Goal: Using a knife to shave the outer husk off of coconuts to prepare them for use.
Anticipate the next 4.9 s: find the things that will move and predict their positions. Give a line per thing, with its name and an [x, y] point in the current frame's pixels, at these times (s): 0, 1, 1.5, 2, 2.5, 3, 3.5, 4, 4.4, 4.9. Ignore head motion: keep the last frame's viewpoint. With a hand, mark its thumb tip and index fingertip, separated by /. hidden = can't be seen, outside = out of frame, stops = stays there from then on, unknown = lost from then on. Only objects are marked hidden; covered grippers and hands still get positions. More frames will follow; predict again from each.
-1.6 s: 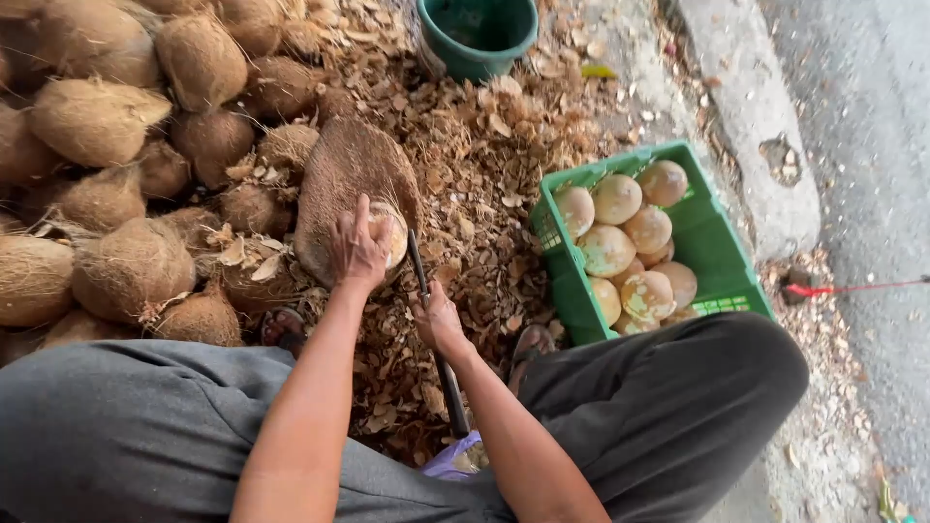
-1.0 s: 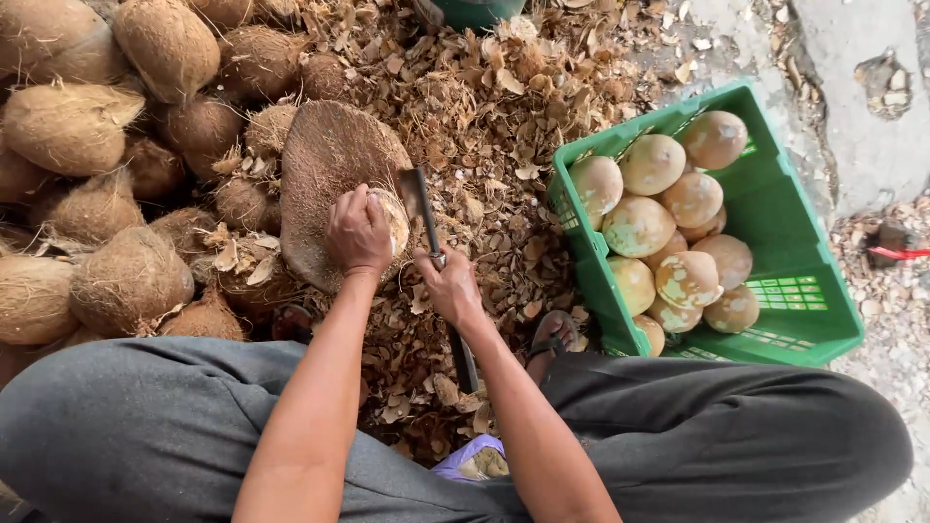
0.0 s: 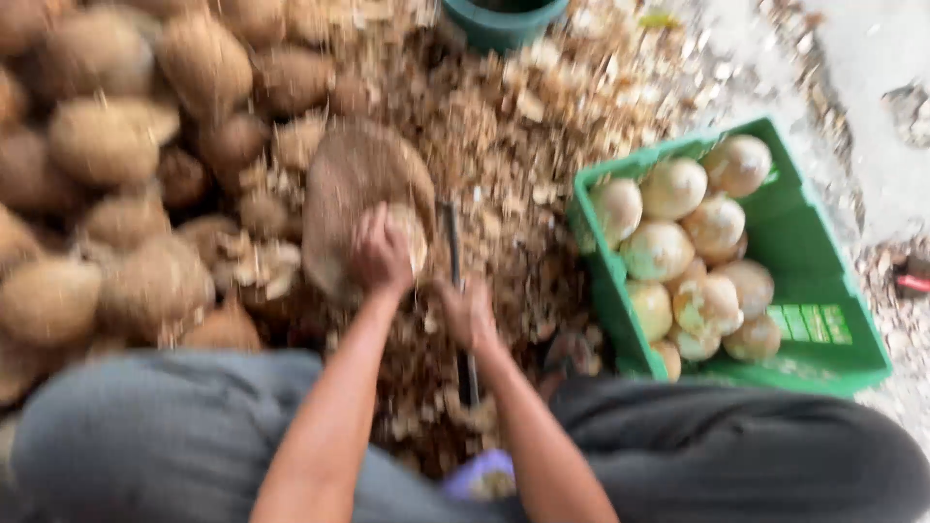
pale shaved coconut: [395, 241] [398, 254] [389, 253] [381, 260] [384, 258] [383, 258] [384, 264] [382, 255] stops
long dark knife: [458, 299] [461, 287] [442, 323] [463, 297] [458, 293] [454, 286] [462, 294] [451, 295] [440, 329] [454, 322]
left hand: [388, 223]/[386, 205] [389, 230]/[389, 216] [382, 230]/[383, 216] [375, 224]/[371, 229] [381, 226]/[372, 222] [380, 229]/[375, 224] [378, 234]/[374, 230] [379, 224]/[370, 221] [409, 223]/[370, 200] [421, 238]/[382, 209]
right hand: [431, 281]/[444, 294] [437, 260]/[437, 289] [417, 302]/[425, 317] [441, 274]/[451, 302] [434, 269]/[442, 296] [431, 263]/[433, 290] [438, 274]/[448, 302] [429, 271]/[438, 296] [418, 302]/[421, 323] [433, 301]/[436, 296]

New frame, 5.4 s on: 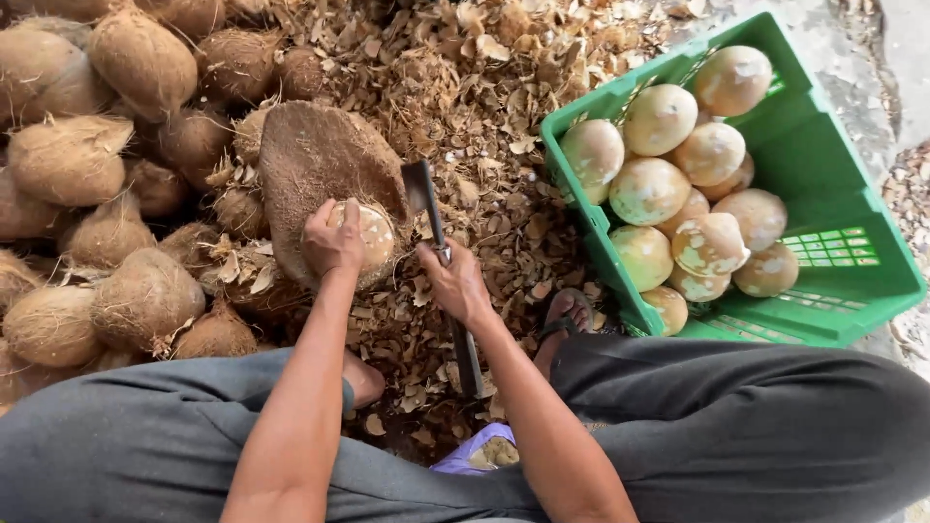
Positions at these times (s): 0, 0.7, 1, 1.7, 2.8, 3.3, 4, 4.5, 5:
long dark knife: [449, 272] [432, 292] [432, 260] [430, 282] [435, 279] [435, 269] [432, 294] stops
left hand: [353, 203]/[336, 202] [352, 204]/[342, 199] [350, 205]/[340, 199] [339, 197]/[339, 199] [357, 210]/[355, 197] [366, 214]/[359, 202] [361, 216]/[361, 204] [358, 210]/[353, 195] [380, 203]/[363, 196]
right hand: [421, 247]/[426, 261] [401, 269]/[413, 289] [407, 235]/[416, 264] [409, 251]/[418, 274] [403, 259]/[418, 282] [403, 248]/[413, 273] [406, 280]/[412, 291] [401, 272]/[416, 289] [396, 273]/[413, 289]

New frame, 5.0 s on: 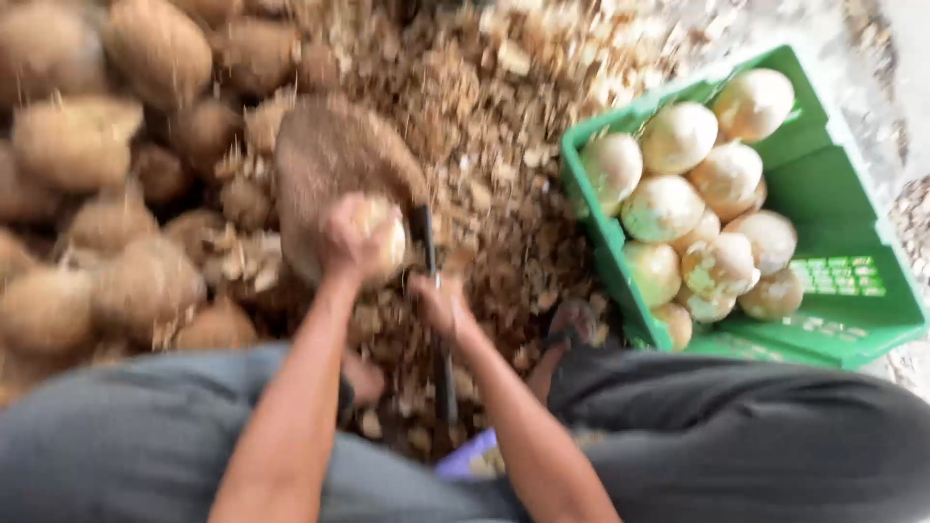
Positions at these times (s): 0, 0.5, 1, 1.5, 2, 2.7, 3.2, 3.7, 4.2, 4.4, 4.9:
long dark knife: [437, 305] [437, 279] [422, 300] [431, 300] [454, 287] [447, 286] [453, 296] [452, 301] [441, 305] [456, 263] [450, 270]
left hand: [392, 213]/[374, 205] [376, 205]/[355, 204] [374, 210]/[359, 206] [375, 199]/[359, 197] [411, 229]/[368, 195] [374, 206]/[368, 208] [376, 207]/[374, 210] [381, 216]/[376, 218] [366, 218]/[364, 219] [373, 218]/[373, 229] [374, 219]/[367, 220]
right hand: [406, 284]/[422, 300] [411, 257]/[415, 277] [397, 284]/[401, 296] [406, 276]/[411, 300] [419, 280]/[429, 277] [420, 261]/[428, 284] [430, 272]/[432, 291] [423, 287]/[439, 305] [413, 284]/[428, 305] [433, 252]/[443, 277] [419, 252]/[435, 282]

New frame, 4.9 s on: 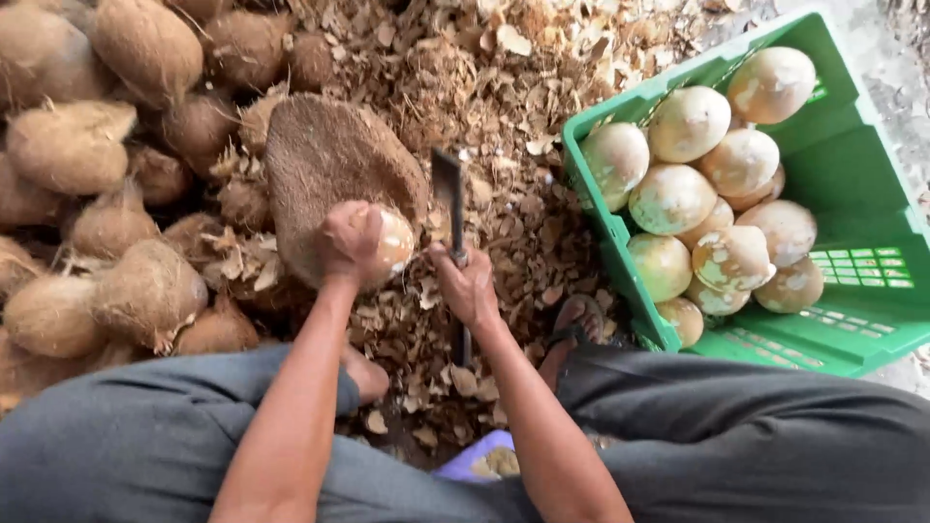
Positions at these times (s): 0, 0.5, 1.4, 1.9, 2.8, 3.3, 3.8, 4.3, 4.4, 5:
pale shaved coconut: [376, 243] [375, 240] [364, 233] [361, 225] [367, 237] [367, 238] [363, 235] [374, 233] stops
long dark knife: [459, 263] [448, 297] [439, 292] [440, 276] [439, 247] [441, 261] [425, 300] [427, 307] [430, 303] [466, 258]
left hand: [384, 210]/[377, 210] [388, 198]/[361, 213] [358, 200]/[367, 209] [354, 192]/[363, 200] [360, 207]/[369, 213] [353, 205]/[366, 215] [358, 204]/[367, 210] [364, 202]/[376, 207] [366, 201]/[373, 203] [405, 237]/[367, 191]
right hand: [427, 244]/[444, 275] [415, 279]/[431, 295] [410, 278]/[423, 298] [413, 258]/[419, 278] [413, 233]/[420, 259] [415, 243]/[420, 271] [400, 280]/[408, 302] [404, 287]/[408, 301] [407, 278]/[413, 299] [429, 230]/[442, 241]

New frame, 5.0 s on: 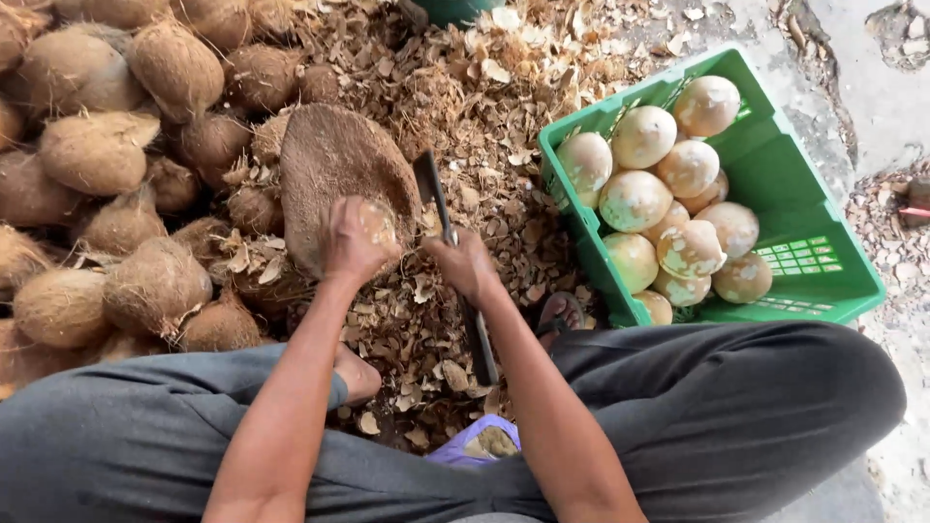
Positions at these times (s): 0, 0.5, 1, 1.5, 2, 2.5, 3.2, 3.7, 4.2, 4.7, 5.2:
long dark knife: [456, 261] [451, 268] [445, 278] [438, 264] [445, 241] [439, 246] [427, 288] [433, 287] [421, 285] [445, 277] [449, 286]
left hand: [399, 244]/[364, 202] [371, 214]/[352, 191] [344, 187]/[359, 197] [361, 192]/[371, 209] [360, 191]/[367, 206] [357, 190]/[363, 204] [366, 184]/[362, 196] [358, 187]/[366, 207] [366, 197]/[367, 207] [386, 209]/[353, 195] [369, 219]/[364, 209]
right hand: [422, 235]/[434, 246] [427, 244]/[433, 256] [420, 255]/[426, 279] [408, 243]/[412, 267] [421, 232]/[425, 265] [413, 231]/[414, 259] [400, 276]/[399, 286] [405, 261]/[411, 271] [398, 268]/[404, 282] [411, 252]/[425, 269] [424, 268]/[428, 283]

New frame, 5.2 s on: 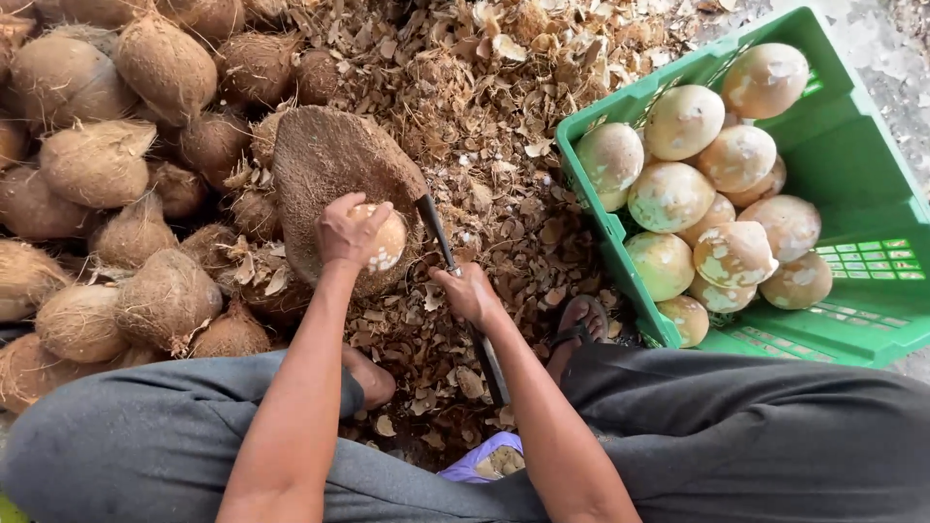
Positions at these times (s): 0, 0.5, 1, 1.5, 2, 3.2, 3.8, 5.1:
long dark knife: [464, 293] [447, 292] [448, 287] [458, 261] [437, 283] [459, 275] [458, 295] [439, 286]
right hand: [437, 275]/[441, 290] [417, 270]/[420, 285] [420, 260]/[433, 289] [431, 251]/[439, 282] [413, 266]/[417, 287] [430, 248]/[434, 266] [431, 274]/[440, 295] [412, 258]/[419, 284]

